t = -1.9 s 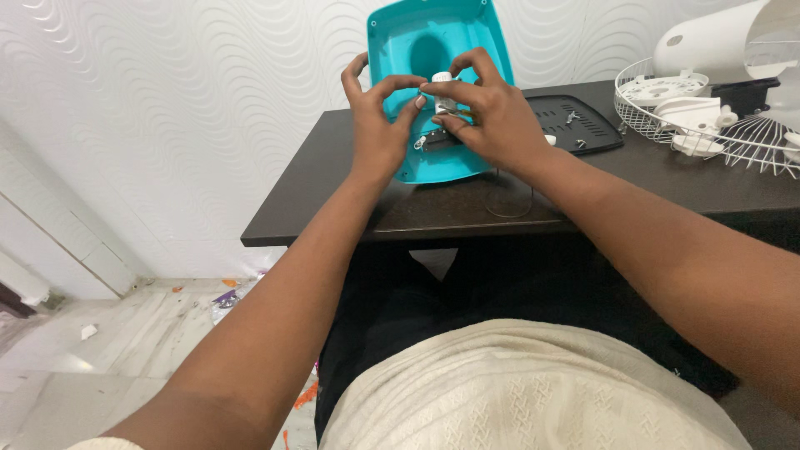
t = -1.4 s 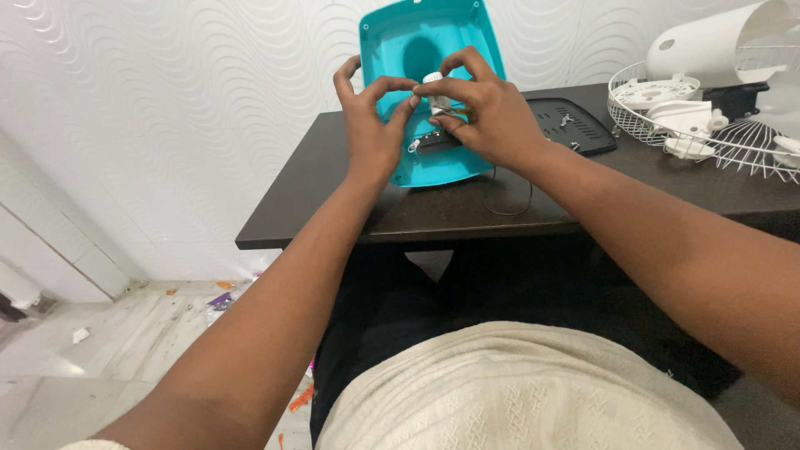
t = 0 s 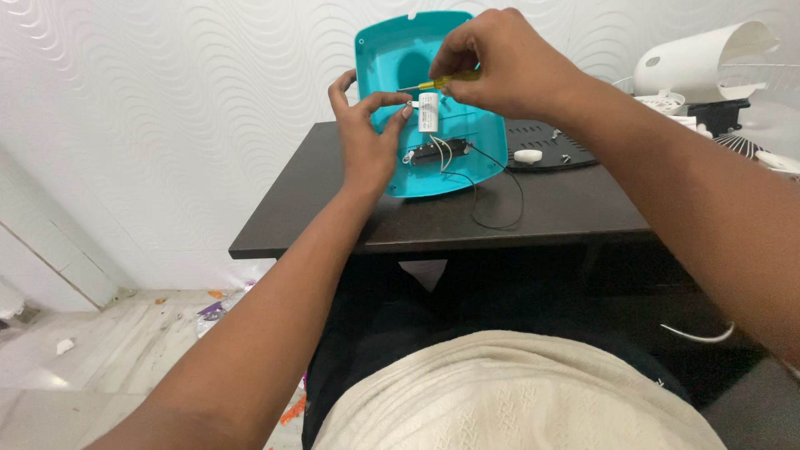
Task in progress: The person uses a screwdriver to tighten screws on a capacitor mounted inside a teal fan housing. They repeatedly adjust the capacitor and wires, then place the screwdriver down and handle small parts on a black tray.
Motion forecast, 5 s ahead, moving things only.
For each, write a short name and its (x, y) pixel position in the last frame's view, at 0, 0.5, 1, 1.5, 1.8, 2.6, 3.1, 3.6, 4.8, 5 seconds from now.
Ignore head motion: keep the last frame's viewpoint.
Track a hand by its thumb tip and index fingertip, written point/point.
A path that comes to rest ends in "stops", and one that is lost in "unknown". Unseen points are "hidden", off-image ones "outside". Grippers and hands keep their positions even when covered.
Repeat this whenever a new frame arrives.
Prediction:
yellow-handled screwdriver: (440, 82) (432, 82) (424, 82) (407, 206) hidden hidden hidden hidden hidden hidden
left hand: (411, 109)/(407, 102) (410, 109)/(406, 102) (408, 108)/(405, 101) (407, 108)/(404, 100) (407, 113)/(405, 105) (406, 114)/(403, 107) (406, 114)/(404, 104) (403, 113)/(396, 90) (371, 115)/(388, 83) (373, 112)/(389, 85)
right hand: (450, 85)/(441, 69) (442, 81)/(434, 74) (439, 78)/(446, 60) (434, 104)/(414, 81) (409, 265)/(370, 226) (424, 135)/(419, 111) (410, 116)/(411, 110) (417, 140)/(406, 107) stops

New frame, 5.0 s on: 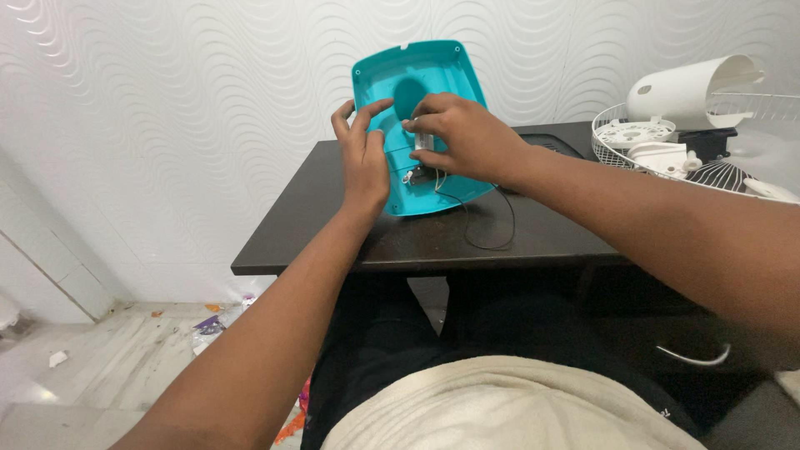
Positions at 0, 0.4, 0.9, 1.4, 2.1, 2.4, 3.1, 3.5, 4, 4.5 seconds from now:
left hand: (375, 132)/(391, 106) (375, 128)/(391, 105) (374, 126)/(390, 103) (368, 126)/(361, 75) (363, 123)/(351, 77) (367, 122)/(356, 75) (406, 133)/(401, 123) (405, 131)/(400, 124) (390, 114)/(394, 102) (382, 113)/(394, 99)

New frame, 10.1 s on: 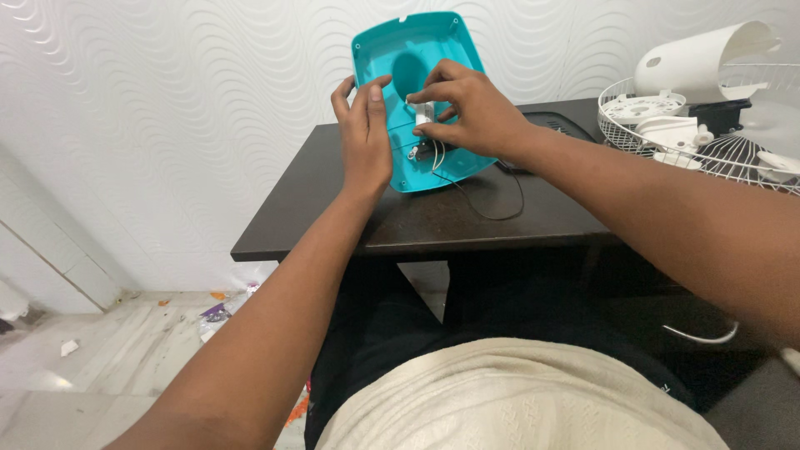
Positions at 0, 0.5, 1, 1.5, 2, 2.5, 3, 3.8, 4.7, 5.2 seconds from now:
left hand: (369, 88)/(391, 79) (399, 110)/(397, 91) (405, 113)/(401, 105) (394, 111)/(397, 97) (392, 106)/(395, 86) (385, 101)/(394, 89) (379, 94)/(394, 88) (399, 100)/(397, 86) (138, 278)/(172, 302) unknown

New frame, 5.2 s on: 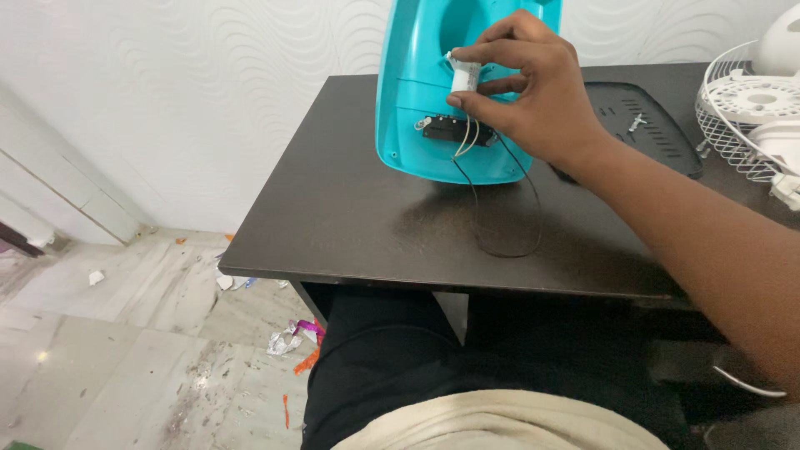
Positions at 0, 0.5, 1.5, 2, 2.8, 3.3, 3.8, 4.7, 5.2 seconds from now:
teal fan base housing: (465, 67) (461, 68) (468, 69) (457, 59) (458, 56) (436, 74) (434, 53) (452, 53) (453, 52)
white capacitor with wires: (465, 76) (460, 74) (468, 80) (456, 73) (451, 76) (441, 97) (435, 76) (453, 62) (451, 65)
right hand: (453, 98)/(453, 62) (450, 95)/(452, 66) (459, 107)/(451, 71) (452, 96)/(452, 60) (442, 98)/(448, 64) (431, 124)/(429, 83) (421, 99)/(424, 55) (451, 95)/(438, 52) (448, 100)/(439, 40)

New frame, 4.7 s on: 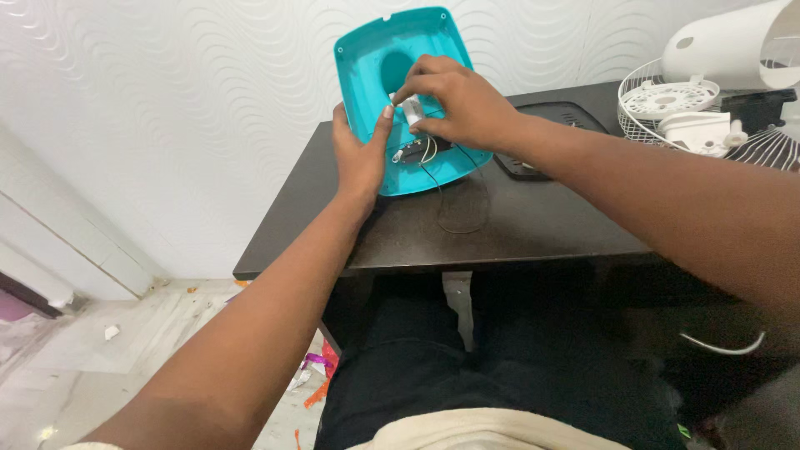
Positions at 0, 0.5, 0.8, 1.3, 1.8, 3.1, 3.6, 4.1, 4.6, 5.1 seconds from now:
left hand: (389, 110)/(363, 101) (393, 109)/(364, 98) (394, 108)/(364, 99) (392, 109)/(362, 97) (399, 116)/(381, 89) (406, 105)/(400, 95) (404, 107)/(398, 100) stops
right hand: (415, 133)/(400, 103) (413, 137)/(400, 95) (414, 134)/(406, 103) (414, 134)/(403, 107) (418, 134)/(408, 102) (424, 131)/(417, 97) (424, 134)/(412, 102) stops

